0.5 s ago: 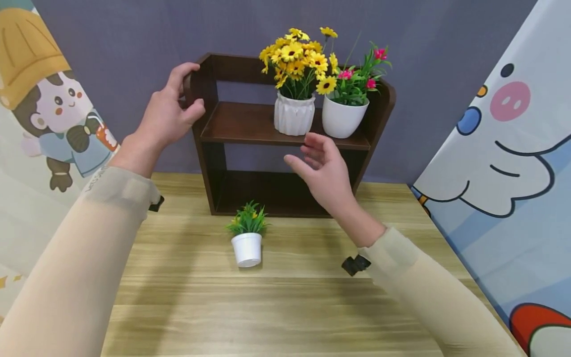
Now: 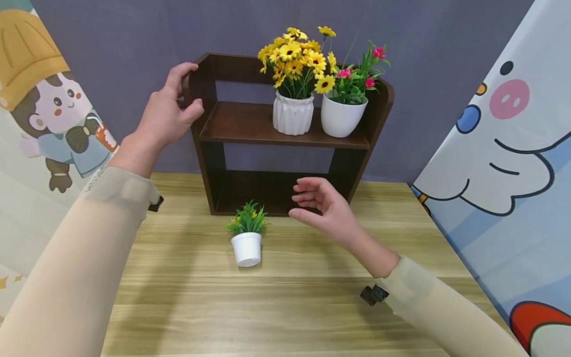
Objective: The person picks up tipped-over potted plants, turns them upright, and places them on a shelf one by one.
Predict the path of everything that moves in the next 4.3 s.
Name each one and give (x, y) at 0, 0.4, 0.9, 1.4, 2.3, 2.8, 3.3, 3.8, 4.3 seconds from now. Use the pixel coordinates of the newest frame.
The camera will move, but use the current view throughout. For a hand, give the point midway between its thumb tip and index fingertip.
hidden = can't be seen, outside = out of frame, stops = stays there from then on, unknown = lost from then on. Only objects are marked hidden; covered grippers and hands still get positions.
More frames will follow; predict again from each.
small white pot with green leaves and yellow flowers: (247, 238) (247, 238) (247, 238) (247, 238) (249, 235) (253, 231) stops
right hand: (297, 198) (286, 226) (267, 243) (256, 250) (249, 250) (255, 244) (259, 236) stops

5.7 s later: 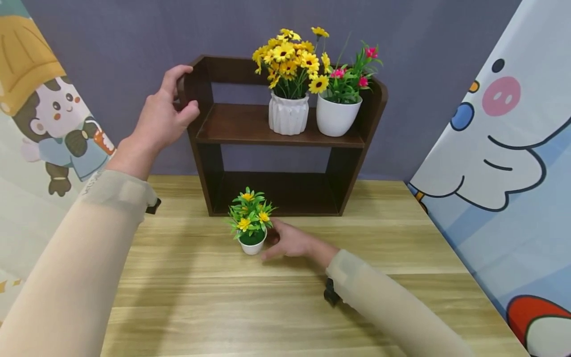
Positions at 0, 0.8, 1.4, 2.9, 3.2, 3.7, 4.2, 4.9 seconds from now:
small white pot with green leaves and yellow flowers: (252, 227) (251, 226) (251, 225) (239, 133) (238, 112) (231, 101) stops
right hand: (260, 240) (254, 242) (256, 242) (244, 152) (240, 134) (233, 122) (235, 118) (235, 113)

